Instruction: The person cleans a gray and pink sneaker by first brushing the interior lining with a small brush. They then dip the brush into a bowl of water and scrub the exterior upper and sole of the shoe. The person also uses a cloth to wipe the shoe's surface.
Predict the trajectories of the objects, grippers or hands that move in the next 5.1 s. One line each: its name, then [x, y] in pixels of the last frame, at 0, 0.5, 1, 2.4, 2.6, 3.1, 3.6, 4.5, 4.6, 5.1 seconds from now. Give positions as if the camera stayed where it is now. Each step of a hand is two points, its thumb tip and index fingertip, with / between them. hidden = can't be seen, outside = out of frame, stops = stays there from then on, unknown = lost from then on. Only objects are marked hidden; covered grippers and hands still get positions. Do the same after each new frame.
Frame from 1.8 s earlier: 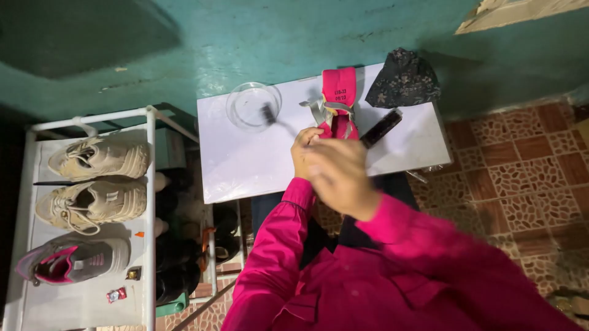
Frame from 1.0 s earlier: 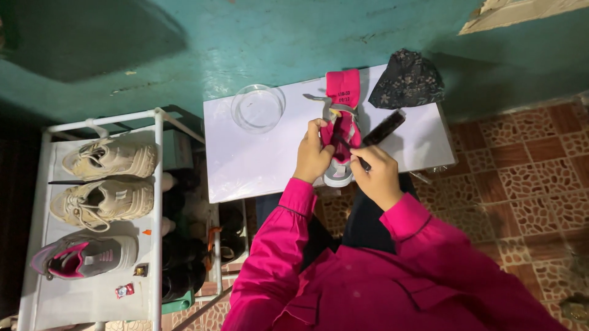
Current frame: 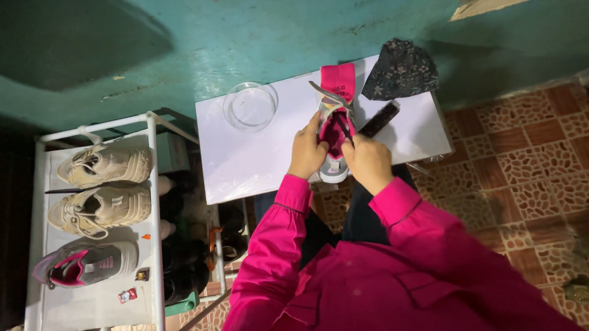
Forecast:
small black toothbrush-style brush: [346, 132] [343, 138] [350, 134] [335, 154] [337, 141] [337, 153] [337, 151] [350, 142] stops
right hand: [344, 142]/[356, 149] [345, 146]/[354, 157] [356, 138]/[363, 152] [337, 167]/[351, 172] [338, 144]/[351, 151] [341, 166]/[353, 169] [338, 163]/[351, 167] [363, 149]/[366, 170] [360, 148]/[362, 168] [354, 154]/[362, 170]

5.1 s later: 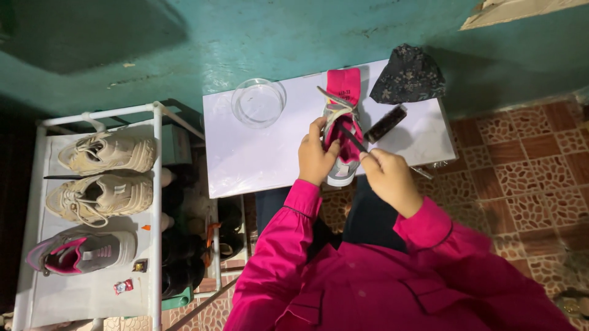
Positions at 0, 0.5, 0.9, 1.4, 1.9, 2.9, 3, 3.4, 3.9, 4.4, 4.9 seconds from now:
small black toothbrush-style brush: [356, 143] [360, 141] [355, 142] [359, 136] [352, 148] [352, 142] [351, 141] [346, 147] [330, 137] [329, 139] [343, 136]
left hand: [337, 143]/[326, 118] [327, 142]/[328, 124] [327, 143]/[326, 123] [327, 143]/[326, 124] [327, 144]/[326, 124] [327, 143]/[327, 123] [328, 143]/[327, 124] [335, 152]/[337, 126] [319, 165]/[322, 156] [324, 162]/[320, 158] [340, 165]/[335, 158]
right hand: [363, 154]/[370, 171] [374, 153]/[376, 170] [368, 154]/[370, 174] [375, 144]/[377, 164] [362, 162]/[371, 176] [354, 148]/[367, 157] [352, 147]/[365, 155] [353, 158]/[359, 156] [363, 150]/[364, 142] [356, 140]/[364, 136] [357, 142]/[364, 148]

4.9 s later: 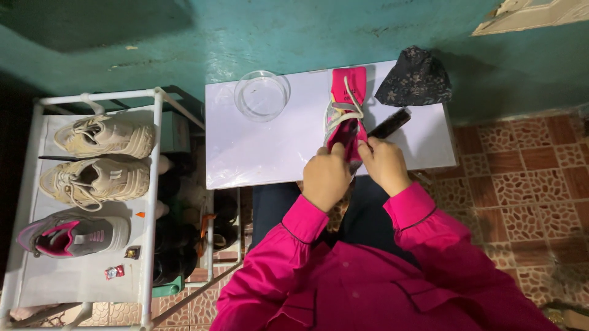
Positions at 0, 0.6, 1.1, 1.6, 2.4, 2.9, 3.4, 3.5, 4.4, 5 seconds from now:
left hand: [343, 164]/[338, 157] [355, 147]/[346, 139] [350, 149]/[348, 140] [353, 151]/[353, 145] [344, 141]/[344, 136] [340, 139]/[341, 132] [337, 137]/[337, 131] [331, 143]/[333, 136] [339, 148]/[338, 142] [341, 143]/[342, 140]
right hand: [361, 142]/[367, 149] [359, 147]/[360, 146] [360, 145]/[359, 140] [362, 149]/[361, 140] [358, 143]/[358, 141] stops

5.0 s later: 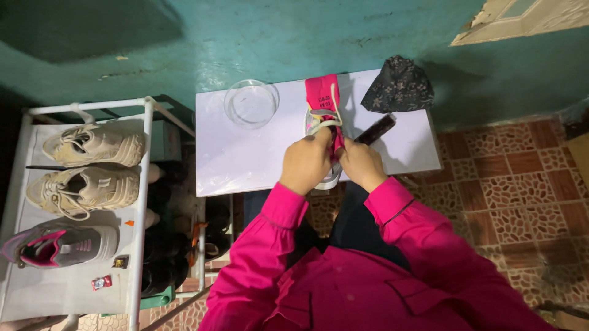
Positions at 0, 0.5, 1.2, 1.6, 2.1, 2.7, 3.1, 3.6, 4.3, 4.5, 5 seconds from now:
left hand: [325, 148]/[326, 145] [324, 146]/[324, 144] [315, 143]/[317, 138] [314, 145]/[315, 140] [323, 142]/[324, 138] [325, 149]/[325, 146] [319, 151]/[320, 146] [313, 152]/[314, 145] [313, 141]/[314, 135] [319, 144]/[321, 137] [322, 142]/[322, 138]

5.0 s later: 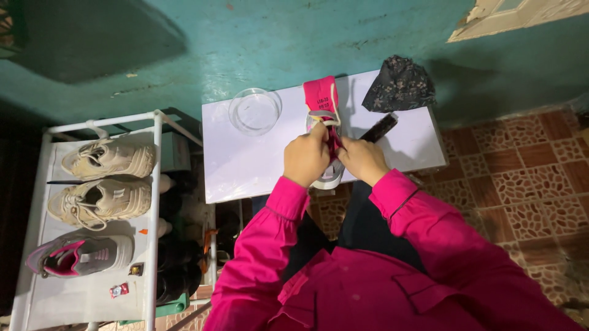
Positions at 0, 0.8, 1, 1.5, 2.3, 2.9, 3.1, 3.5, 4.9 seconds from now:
left hand: [324, 144]/[323, 139] [321, 140]/[323, 140] [313, 137]/[316, 136] [308, 143]/[316, 141] [315, 142]/[321, 142] [322, 140]/[328, 142] [322, 142]/[328, 144] [327, 147]/[321, 124] [333, 168]/[330, 163]
right hand: [339, 148]/[342, 150] [339, 146]/[344, 152] [339, 146]/[345, 152] [338, 146]/[343, 151] [339, 146]/[343, 150] [339, 147]/[341, 149] [340, 149]/[340, 149] [339, 148]/[342, 129] [327, 146]/[323, 148]

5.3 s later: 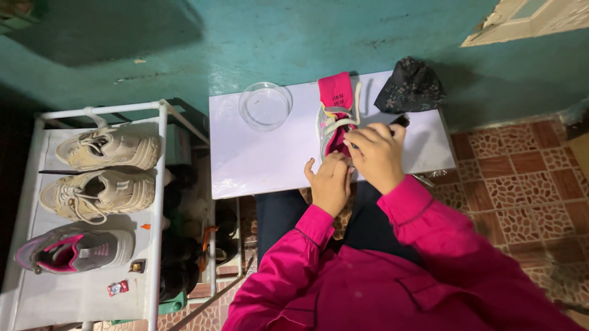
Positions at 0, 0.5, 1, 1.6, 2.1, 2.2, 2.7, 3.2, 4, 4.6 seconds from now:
small black toothbrush-style brush: [352, 143] [356, 142] [355, 145] [363, 145] [355, 149] [350, 147] [357, 141] [364, 141] [364, 120] [354, 147]
right hand: [349, 140]/[347, 140] [358, 142]/[351, 140] [356, 142]/[348, 143] [353, 140]/[351, 139] [349, 147]/[345, 146] [346, 141]/[340, 145] [348, 138]/[346, 141] [352, 141]/[353, 140] [353, 123]/[357, 121] [348, 141]/[345, 143]

